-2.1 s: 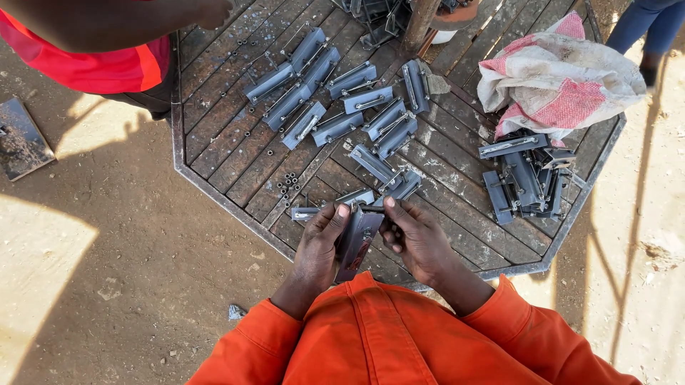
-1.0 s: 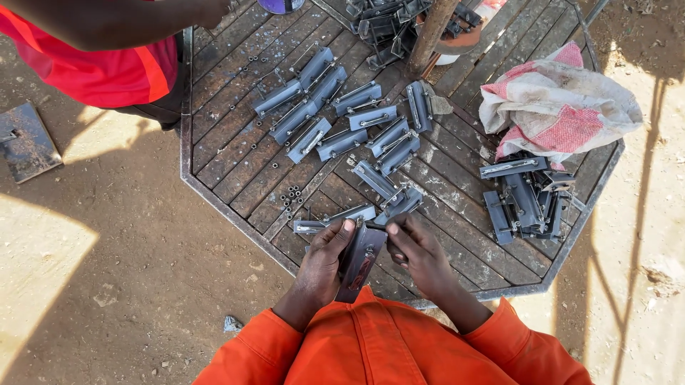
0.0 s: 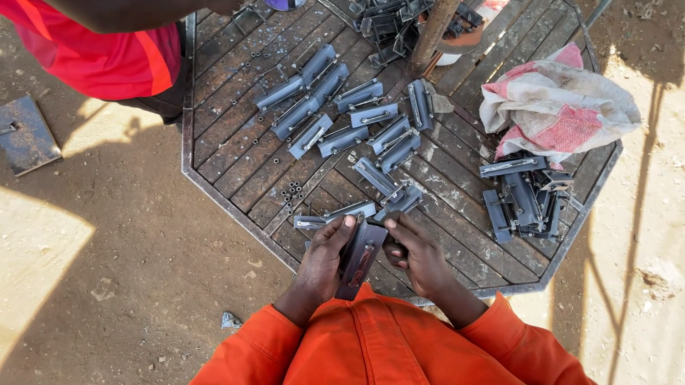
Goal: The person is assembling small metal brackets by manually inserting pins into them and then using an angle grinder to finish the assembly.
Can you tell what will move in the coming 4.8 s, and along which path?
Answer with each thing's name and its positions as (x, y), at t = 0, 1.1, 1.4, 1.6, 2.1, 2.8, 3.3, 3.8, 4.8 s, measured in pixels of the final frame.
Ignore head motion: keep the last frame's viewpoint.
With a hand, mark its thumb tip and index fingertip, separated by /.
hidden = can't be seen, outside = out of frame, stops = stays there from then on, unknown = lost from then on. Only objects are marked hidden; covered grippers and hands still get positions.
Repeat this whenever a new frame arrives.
grey metal bracket with pins: (361, 259) (342, 256) (333, 252) (332, 251) (337, 245) (336, 233) (337, 228) (338, 226) (343, 230)
left hand: (357, 214)/(366, 229) (313, 218)/(340, 223) (339, 221)/(331, 229) (334, 224)/(320, 231) (336, 217)/(330, 221) (334, 206)/(326, 212) (334, 200)/(324, 205) (340, 197)/(325, 195) (348, 203)/(330, 194)
right hand: (389, 215)/(392, 236) (387, 247)/(377, 235) (385, 245)/(374, 246) (384, 254)/(367, 242) (368, 259)/(351, 253) (372, 258)/(356, 249) (373, 250)/(359, 251) (371, 253)/(355, 253) (383, 235)/(371, 264)

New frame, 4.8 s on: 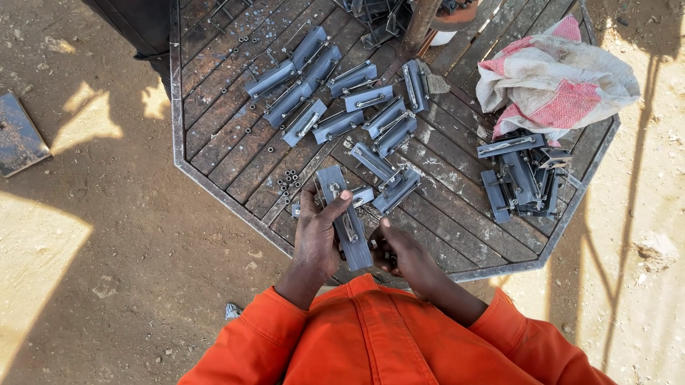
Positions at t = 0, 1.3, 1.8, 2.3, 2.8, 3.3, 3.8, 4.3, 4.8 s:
grey metal bracket with pins: (345, 217) (348, 215) (345, 214) (351, 220) (343, 226) (354, 229) (354, 225) (418, 225) (537, 178)
left hand: (349, 189)/(330, 181) (351, 190)/(336, 186) (347, 189)/(335, 182) (352, 201)/(341, 186) (339, 211)/(339, 193) (335, 203)/(360, 194) (337, 195)/(353, 202) (446, 200)/(415, 183) (468, 225)/(459, 222)
right hand: (386, 220)/(374, 249) (381, 221)/(374, 252) (372, 237)/(370, 246) (381, 226)/(386, 266) (400, 221)/(383, 261) (392, 245)/(384, 244) (392, 231)/(380, 249) (401, 243)/(417, 242) (531, 202)/(549, 185)

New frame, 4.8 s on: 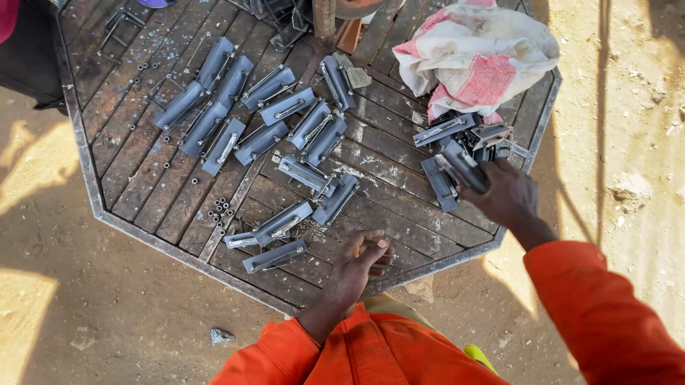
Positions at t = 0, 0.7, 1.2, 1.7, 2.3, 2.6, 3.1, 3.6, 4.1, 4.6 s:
grey metal bracket with pins: (336, 199) (336, 199) (342, 191) (349, 223) (305, 244) (268, 256) (237, 272) (253, 253) (255, 256) (265, 260)
handful of small metal nuts: hidden (491, 172) (441, 237) (425, 233) (392, 246) (355, 253) (312, 266) (303, 261) (310, 265) (318, 272)
left hand: (383, 240)/(383, 232) (346, 213)/(318, 185) (338, 215)/(327, 186) (362, 225)/(354, 215) (316, 234)/(319, 211) (290, 246)/(292, 257) (237, 260)/(250, 269) (266, 255)/(253, 263) (272, 257)/(256, 267) (282, 264)/(263, 271)
right hand: (463, 191)/(479, 169) (470, 162)/(481, 167) (421, 236)/(430, 239) (422, 223)/(411, 216) (378, 228)/(370, 224) (350, 239)/(336, 230) (302, 256)/(293, 243) (288, 264)/(287, 246) (292, 268)/(293, 254) (304, 271)/(304, 262)

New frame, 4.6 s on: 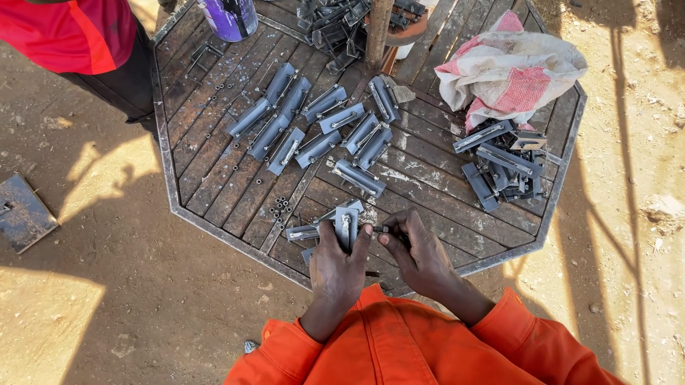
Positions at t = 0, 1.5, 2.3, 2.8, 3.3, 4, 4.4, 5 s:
grey metal bracket with pins: (346, 231) (351, 229) (358, 236) (367, 237) (373, 237) (316, 234) (308, 235) (302, 237)
left hand: (367, 228)/(346, 239) (374, 225)/(350, 229) (380, 229)/(350, 222) (390, 237)/(356, 220) (383, 246)/(354, 224) (338, 225)/(315, 232) (331, 227)/(311, 235) (324, 231)/(307, 248)
right hand: (387, 233)/(386, 227) (392, 224)/(383, 220) (396, 236)/(386, 236) (399, 239)/(397, 240) (393, 237)/(384, 239) (365, 234)/(360, 242) (349, 229)/(347, 239) (344, 232)/(344, 242)

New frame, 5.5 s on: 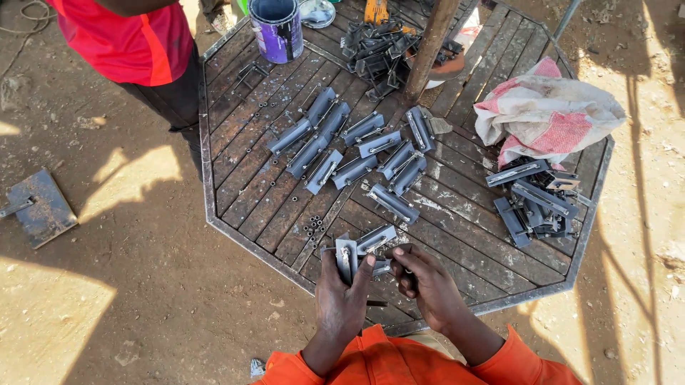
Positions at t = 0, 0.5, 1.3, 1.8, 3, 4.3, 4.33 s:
grey metal bracket with pins: (347, 261) (363, 258) (411, 255) (412, 306) (665, 220) (679, 81) (678, 78)
left hand: (371, 258)/(352, 264) (388, 258)/(371, 265) (433, 245)/(424, 250) (430, 291)/(425, 310) outside/(674, 225) outside/(684, 84) outside/(684, 82)
right hand: (397, 253)/(385, 255) (421, 251)/(407, 256) (402, 252)/(400, 248) (400, 275)/(396, 248) (668, 235)/(653, 233) (682, 85)/(666, 87) (677, 78)/(662, 80)

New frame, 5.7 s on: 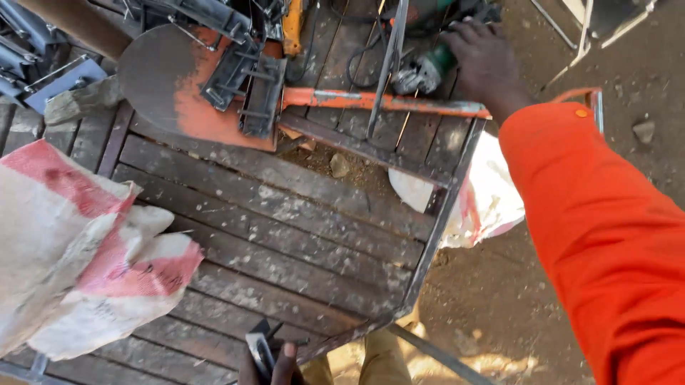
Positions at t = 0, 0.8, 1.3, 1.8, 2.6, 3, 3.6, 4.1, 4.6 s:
grey metal bracket with pins: (263, 351) (301, 344) outside outside (195, 365) (198, 357) (201, 348) (210, 346) (202, 341)
green angle grinder: (439, 60) outside outside outside hidden hidden hidden hidden hidden
left hand: (288, 345)/(271, 339) (348, 338)/(325, 324) outside outside (227, 359)/(219, 378) (233, 352)/(222, 361) (235, 347)/(217, 346) (245, 346)/(226, 339) (236, 336)/(218, 344)
right hand: (455, 67)/(440, 33) (608, 57)/(601, 28) (434, 238)/(413, 221) (405, 247)/(398, 233) outside outside outside outside outside

